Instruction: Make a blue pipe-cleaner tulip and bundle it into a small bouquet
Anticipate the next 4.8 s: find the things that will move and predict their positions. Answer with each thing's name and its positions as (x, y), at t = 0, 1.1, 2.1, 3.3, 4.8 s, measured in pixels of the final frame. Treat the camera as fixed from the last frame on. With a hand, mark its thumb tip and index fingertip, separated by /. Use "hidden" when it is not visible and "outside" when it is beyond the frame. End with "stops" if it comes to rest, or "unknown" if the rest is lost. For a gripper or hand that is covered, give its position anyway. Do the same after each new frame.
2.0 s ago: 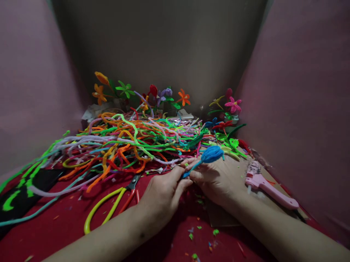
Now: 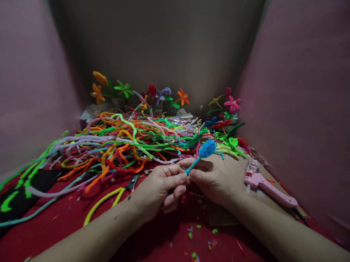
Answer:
left hand: (189, 175)/(188, 182) (186, 181)/(192, 178) (190, 179)/(191, 175) (183, 177)/(187, 177) (188, 174)/(183, 181)
right hand: (190, 175)/(181, 167) (187, 172)/(183, 168) (191, 169)/(186, 165) (189, 171)/(185, 170) (190, 170)/(188, 172)

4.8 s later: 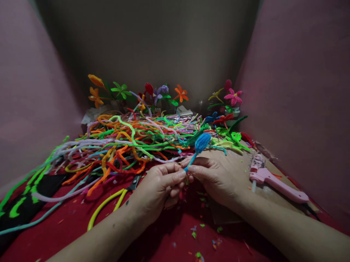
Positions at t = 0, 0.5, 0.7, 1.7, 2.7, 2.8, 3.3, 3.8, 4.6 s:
left hand: (188, 173)/(183, 181) (182, 168)/(184, 170) (181, 168)/(183, 169) (180, 168)/(181, 172) (169, 155)/(164, 168) (174, 162)/(171, 164) (181, 179)/(183, 179) (187, 171)/(187, 183) (183, 174)/(187, 184)
right hand: (190, 169)/(187, 171) (189, 169)/(190, 173) (188, 171)/(188, 174) (186, 174)/(185, 173) (189, 171)/(190, 173) (190, 170)/(190, 173) (187, 171)/(188, 177) (188, 171)/(180, 168) (187, 170)/(180, 164)

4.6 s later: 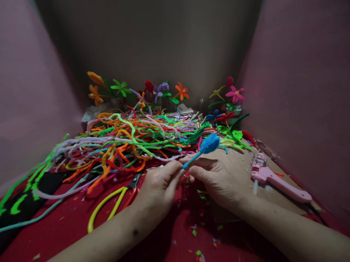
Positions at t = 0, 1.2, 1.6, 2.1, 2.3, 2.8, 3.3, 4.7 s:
left hand: (183, 173)/(188, 182) (190, 177)/(193, 180) (186, 170)/(188, 181) stops
right hand: (187, 168)/(180, 162) (190, 169)/(194, 168) (189, 169)/(189, 165) (188, 171)/(186, 172) (189, 170)/(191, 172) (189, 167)/(186, 166) (189, 168)/(185, 169) (189, 167)/(182, 160)

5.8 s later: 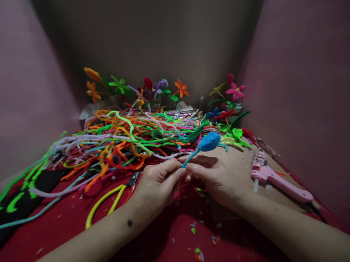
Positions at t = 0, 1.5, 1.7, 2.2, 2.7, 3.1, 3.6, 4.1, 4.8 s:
small round wire spool: hidden (195, 171) (195, 171) (195, 172) (197, 179) hidden hidden hidden hidden
left hand: (186, 170)/(188, 180) (179, 156)/(181, 160) (181, 159)/(182, 164) (182, 160)/(183, 168) (185, 176)/(184, 169) (182, 169)/(187, 174) (186, 170)/(186, 179) (184, 175)/(185, 180) (187, 170)/(190, 179)
right hand: (187, 166)/(183, 168) (192, 158)/(186, 157) (192, 157)/(187, 157) (195, 157)/(186, 157) (187, 167)/(186, 170) (185, 169)/(181, 167) (186, 174)/(179, 163) (188, 166)/(182, 161) (189, 167)/(185, 169)

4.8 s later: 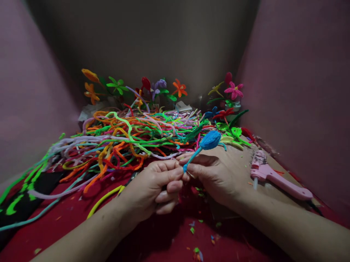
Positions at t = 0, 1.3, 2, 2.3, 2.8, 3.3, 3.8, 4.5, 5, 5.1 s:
left hand: (185, 169)/(188, 179) (183, 176)/(184, 181) (184, 172)/(184, 179) (182, 176)/(183, 183) (185, 168)/(188, 177) (185, 170)/(187, 181) (184, 165)/(182, 176) (186, 171)/(185, 184) (186, 172)/(182, 189) (188, 174)/(186, 190)
right hand: (187, 167)/(183, 169) (185, 168)/(182, 163) (185, 168)/(179, 162) (185, 167)/(181, 164) (184, 165)/(180, 167) (185, 166)/(185, 166) (185, 165)/(178, 158) (186, 168)/(184, 168) (185, 170)/(183, 166) (185, 171)/(183, 169)

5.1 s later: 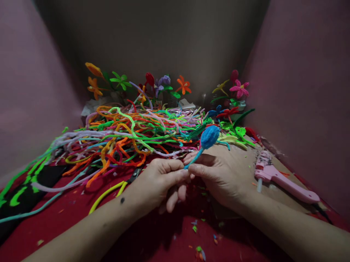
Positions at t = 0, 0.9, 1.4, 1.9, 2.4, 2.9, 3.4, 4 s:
blue pipe-cleaner tulip: (202, 149) (204, 148) (201, 144) (204, 146) (202, 141) (209, 146) stops
left hand: (192, 171)/(190, 188) (192, 169)/(194, 184) (189, 165)/(189, 178) (189, 167)/(192, 181) (188, 166)/(190, 175) (190, 174)/(193, 181) (187, 170)/(191, 181) (188, 169)/(194, 180)
right hand: (190, 168)/(188, 167) (190, 167)/(184, 160) (191, 165)/(185, 159) (190, 167)/(188, 165) (192, 163)/(186, 158) (190, 172)/(186, 163) (192, 167)/(183, 161) (193, 164)/(186, 160)

